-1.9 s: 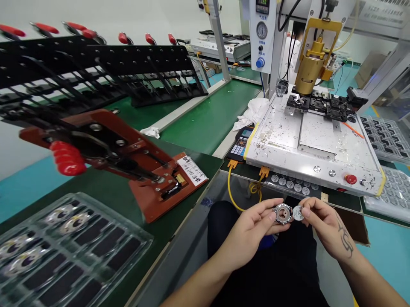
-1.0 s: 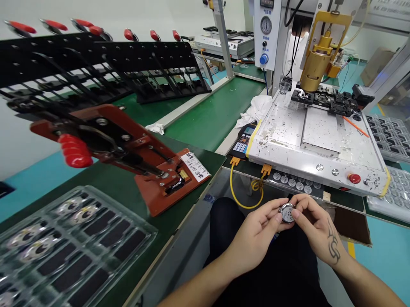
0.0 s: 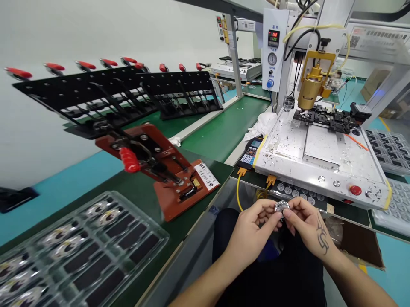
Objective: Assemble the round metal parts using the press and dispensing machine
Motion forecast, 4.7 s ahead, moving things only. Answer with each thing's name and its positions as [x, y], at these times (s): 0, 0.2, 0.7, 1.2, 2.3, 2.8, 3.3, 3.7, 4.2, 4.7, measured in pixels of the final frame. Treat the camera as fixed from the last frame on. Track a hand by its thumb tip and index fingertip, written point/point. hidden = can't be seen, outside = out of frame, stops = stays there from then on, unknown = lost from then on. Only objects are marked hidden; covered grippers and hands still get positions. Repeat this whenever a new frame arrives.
red-handled toggle press lever: [129, 159] [129, 159] [129, 159] [129, 159] [129, 159] [129, 159] [98, 114] [136, 158] [130, 158] [130, 158]
round metal watch case: [281, 207] [279, 209] [266, 217] [234, 192] [189, 183] [171, 202] [171, 202] [171, 202] [171, 202] hidden
round metal watch case: hidden hidden hidden [114, 228] [168, 201] outside hidden outside outside outside
round metal watch case: [16, 290] [16, 290] [16, 290] [16, 290] [16, 290] [16, 290] [16, 290] [16, 290] outside [223, 201]
round silver cover disc: [282, 206] [280, 208] [269, 215] [243, 186] [195, 181] hidden hidden hidden hidden hidden
left hand: [282, 213]/[281, 208] [281, 216]/[280, 211] [269, 216]/[269, 214] [147, 143]/[117, 179] [176, 205]/[177, 200] outside unknown
right hand: [284, 209]/[286, 212] [282, 212]/[285, 218] [276, 226]/[261, 207] [240, 197]/[237, 179] [195, 188]/[193, 181] [181, 181]/[195, 183] outside [155, 192]/[103, 184] [222, 211]/[206, 205] [216, 219]/[215, 193]

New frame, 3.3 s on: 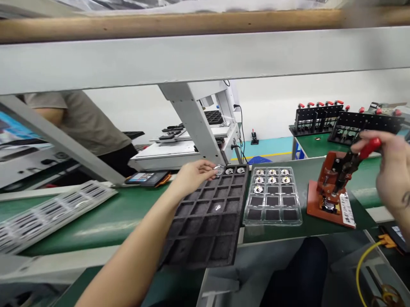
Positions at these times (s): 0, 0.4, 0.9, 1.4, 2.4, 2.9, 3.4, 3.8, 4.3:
red-handled toggle press lever: [370, 148] [354, 174] stops
round metal watch case: [218, 171] [240, 178] [242, 178] [242, 178] hidden hidden hidden hidden hidden
round metal watch case: [258, 189] [258, 189] [258, 184] outside hidden outside outside stops
left hand: [221, 170]/[215, 168] [242, 180]/[240, 183] [260, 186]/[258, 185] outside outside outside outside outside outside
right hand: [389, 138]/[358, 134] [365, 207]/[354, 185] [405, 278]/[390, 252] outside unknown

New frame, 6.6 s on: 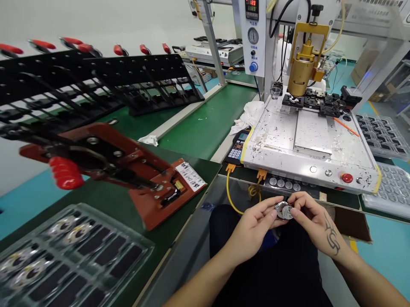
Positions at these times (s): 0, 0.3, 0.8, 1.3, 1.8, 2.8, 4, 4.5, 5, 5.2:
round metal watch case: hidden hidden hidden hidden hidden [34, 266] [72, 248] hidden hidden hidden
round metal watch case: [283, 210] [283, 212] [283, 212] [278, 204] [272, 206] [232, 204] [164, 194] [151, 209] stops
round silver cover disc: [287, 212] [284, 214] [284, 213] [279, 203] [273, 204] [240, 196] [172, 191] hidden hidden hidden
left hand: [281, 210]/[285, 198] [282, 212]/[285, 198] [285, 217]/[288, 202] [277, 211]/[273, 186] [274, 210]/[274, 207] [4, 124]/outside [110, 239]/[114, 226] unknown
right hand: [292, 208]/[296, 215] [289, 210]/[291, 218] [289, 210]/[292, 218] [282, 206]/[280, 205] [275, 207]/[279, 208] [242, 205]/[235, 188] [173, 198]/[171, 192] [163, 189]/[180, 184] unknown

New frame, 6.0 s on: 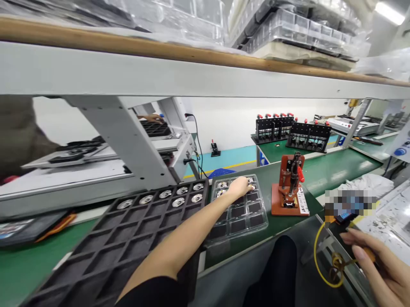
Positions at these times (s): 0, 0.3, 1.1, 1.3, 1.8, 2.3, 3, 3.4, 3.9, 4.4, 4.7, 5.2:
round metal watch case: [250, 187] [252, 187] [361, 245] outside outside outside outside outside stops
left hand: [254, 188]/[247, 189] [254, 188]/[247, 190] [330, 229]/[334, 236] [395, 271]/[406, 277] outside unknown
right hand: [354, 253]/[348, 233] [378, 278]/[373, 255] [402, 288]/[384, 262] [388, 281]/[387, 249] outside outside outside outside outside outside outside outside

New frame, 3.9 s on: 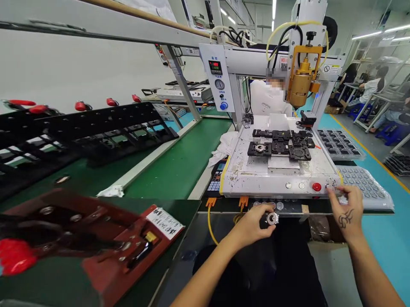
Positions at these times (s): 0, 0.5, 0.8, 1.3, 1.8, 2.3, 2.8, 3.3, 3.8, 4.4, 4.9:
red-handled toggle press lever: [16, 256] [16, 256] [16, 256] [16, 256] [16, 256] [16, 256] [16, 256] [16, 256] [16, 256] [16, 256] outside
round metal watch case: [272, 218] [276, 223] [275, 223] [278, 213] [264, 223] [262, 229] [263, 231] [263, 232] [260, 230] [241, 233] [216, 241]
round silver cover disc: hidden hidden hidden [305, 216] [283, 219] [277, 227] [266, 233] [267, 233] [263, 229] [248, 230] [232, 226]
left hand: [271, 226]/[274, 212] [276, 234]/[281, 220] [275, 233]/[279, 221] [279, 220]/[281, 209] [269, 231]/[264, 217] [261, 228]/[265, 217] [263, 232]/[267, 220] [265, 233]/[269, 220] [264, 236]/[266, 219] [248, 231]/[248, 233] [98, 250]/[97, 269]
right hand: [326, 192]/[330, 191] [283, 215]/[278, 209] [286, 222]/[280, 223] [307, 214]/[306, 214] [283, 216]/[286, 219] [278, 222]/[284, 230] [270, 228]/[275, 234] [270, 228]/[276, 235] [268, 232]/[269, 228] [252, 241]/[244, 221] [238, 236]/[225, 222]

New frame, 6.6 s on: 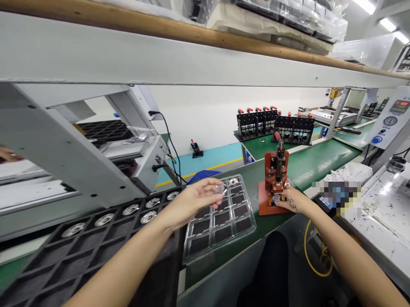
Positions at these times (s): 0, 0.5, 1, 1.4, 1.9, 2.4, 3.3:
red-handled toggle press lever: [277, 136] [277, 136] [288, 146] [287, 174] [285, 170] stops
round metal watch case: [220, 189] [142, 208] [111, 220] [118, 229] [115, 231] hidden hidden
round metal watch case: [221, 195] [221, 195] [221, 195] [221, 195] [220, 194] [325, 231] outside
left hand: [224, 195]/[222, 185] [147, 207]/[148, 196] [117, 219]/[118, 220] [142, 220]/[137, 223] [223, 196]/[217, 196] [317, 230]/[331, 234] outside
right hand: [277, 203]/[272, 195] [283, 197]/[284, 199] [293, 145]/[282, 146] [287, 190]/[280, 181] [319, 226]/[318, 202] [336, 251]/[331, 224] outside

